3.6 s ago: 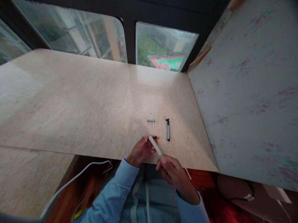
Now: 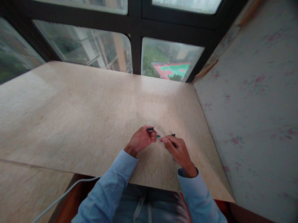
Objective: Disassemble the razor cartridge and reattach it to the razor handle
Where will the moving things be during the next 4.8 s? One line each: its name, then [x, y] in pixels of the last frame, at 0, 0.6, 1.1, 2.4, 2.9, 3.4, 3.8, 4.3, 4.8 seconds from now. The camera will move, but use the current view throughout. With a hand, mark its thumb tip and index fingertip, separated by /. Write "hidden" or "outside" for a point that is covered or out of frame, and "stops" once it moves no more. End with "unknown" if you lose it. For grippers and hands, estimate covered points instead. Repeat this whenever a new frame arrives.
white toothbrush: [165, 139] [164, 140] [165, 138] [167, 138] [172, 144] [172, 146] [180, 142] stops
black and green razor cartridge: [150, 129] [152, 129] [151, 130] [154, 129] [160, 133] [161, 136] [168, 136] [164, 139] [164, 135]
left hand: [147, 124]/[154, 130] [148, 123]/[155, 129] [149, 125]/[156, 129] [150, 127]/[157, 130] [163, 139]/[162, 133] [165, 141]/[163, 134] [156, 130]/[163, 136] [158, 138]/[163, 140] [158, 133]/[160, 138]
right hand: [164, 140]/[161, 146] [162, 141]/[160, 147] [163, 140]/[160, 144] [166, 139]/[161, 139] [161, 142]/[160, 134] [163, 142]/[161, 139] [167, 140]/[167, 136] [164, 142]/[164, 137] [166, 140]/[167, 134]

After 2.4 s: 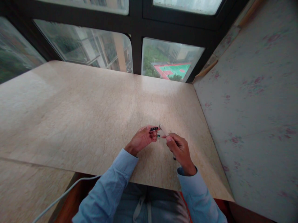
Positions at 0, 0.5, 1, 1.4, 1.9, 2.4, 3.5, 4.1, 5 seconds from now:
white toothbrush: [168, 137] [172, 143] [172, 145] [180, 141] [177, 140] [178, 140] [176, 143] [176, 143] [169, 145]
black and green razor cartridge: [154, 129] [160, 132] [161, 135] [168, 136] [164, 138] [164, 134] [160, 139] [157, 134] [154, 133]
left hand: [150, 126]/[157, 129] [163, 138]/[162, 132] [165, 140]/[163, 134] [157, 129]/[163, 135] [159, 137]/[163, 140] [159, 132]/[160, 137] [155, 137]/[166, 139] [153, 130]/[162, 135] [150, 133]/[157, 137]
right hand: [167, 138]/[161, 138] [161, 141]/[160, 133] [163, 141]/[161, 138] [167, 139]/[167, 135] [165, 141]/[165, 136] [166, 139]/[167, 133] [164, 141]/[163, 138] [177, 140]/[165, 138] [168, 139]/[164, 149]

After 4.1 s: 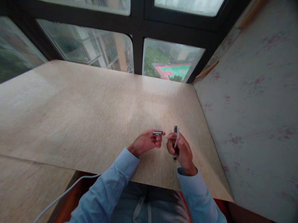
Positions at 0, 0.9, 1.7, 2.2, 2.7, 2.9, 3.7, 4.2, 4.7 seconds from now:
white toothbrush: [176, 142] [169, 145] [165, 145] [164, 145] [166, 144] [166, 144] [165, 146] [164, 143] [166, 141]
left hand: [153, 129]/[163, 135] [150, 132]/[157, 136] [151, 129]/[156, 133] [151, 126]/[157, 133] [151, 128]/[156, 132] [152, 129]/[155, 132] [152, 127]/[156, 131] [151, 127]/[157, 132] [150, 129]/[156, 136]
right hand: [178, 139]/[165, 138] [169, 138]/[164, 148] [164, 141]/[161, 152] [163, 141]/[162, 153] [164, 139]/[163, 151] [164, 139]/[163, 151] [163, 140]/[162, 153] [163, 138]/[157, 150] [166, 137]/[158, 147]

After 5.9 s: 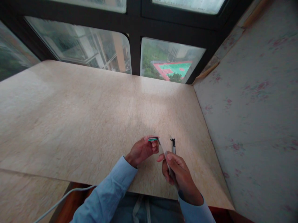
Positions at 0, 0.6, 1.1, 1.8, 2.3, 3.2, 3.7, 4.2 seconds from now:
white toothbrush: [167, 158] [163, 158] [168, 159] [188, 164] [187, 164] [203, 188] [214, 198] [216, 198]
black and green razor cartridge: [153, 139] [154, 141] [155, 141] [147, 138] [148, 138] [188, 156] [209, 160] hidden
left hand: [148, 137]/[157, 141] [151, 141]/[161, 141] [150, 140]/[159, 145] [143, 140]/[151, 134] [145, 135]/[154, 137] [192, 166]/[188, 151] [215, 169]/[207, 152] unknown
right hand: [167, 154]/[157, 161] [164, 154]/[154, 161] [170, 155]/[160, 162] [189, 156]/[180, 159] [187, 155]/[180, 158] [204, 180]/[192, 178] [218, 194]/[202, 188] [220, 191]/[203, 186]

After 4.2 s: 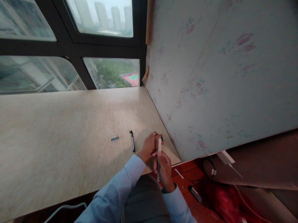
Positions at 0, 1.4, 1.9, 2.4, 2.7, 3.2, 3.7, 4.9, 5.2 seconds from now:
white toothbrush: [159, 159] [157, 158] [147, 158] [136, 146] [137, 141] [147, 144] [153, 143] [136, 143] [136, 143]
right hand: [159, 152]/[153, 156] [158, 150]/[153, 156] [152, 148]/[149, 154] [138, 137]/[141, 146] [138, 135]/[142, 141] [149, 140]/[151, 143] [156, 142]/[157, 145] [134, 142]/[136, 145] [116, 142]/[116, 140]

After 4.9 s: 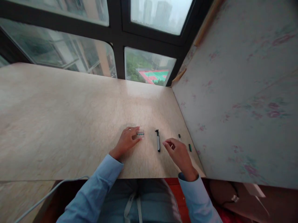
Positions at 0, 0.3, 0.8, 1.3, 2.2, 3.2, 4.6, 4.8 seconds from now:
black and green razor cartridge: [140, 133] [141, 133] [140, 135] [142, 137] [147, 136] [160, 136] [167, 134] [168, 135]
black and silver razor handle: [158, 141] [158, 141] [158, 141] [158, 141] [158, 141] [158, 141] [160, 136] [159, 133]
left hand: [140, 138]/[140, 129] [142, 138]/[141, 127] [143, 141]/[142, 129] [143, 143]/[144, 133] [142, 143]/[143, 133] [146, 136]/[147, 133] [162, 137]/[160, 134] [160, 134]/[161, 132]
right hand: [165, 142]/[165, 145] [148, 137]/[146, 135] [144, 137]/[142, 135] [146, 139]/[145, 141] [148, 138]/[148, 138] [162, 138]/[160, 138] [171, 136]/[169, 136] [171, 136]/[169, 136]

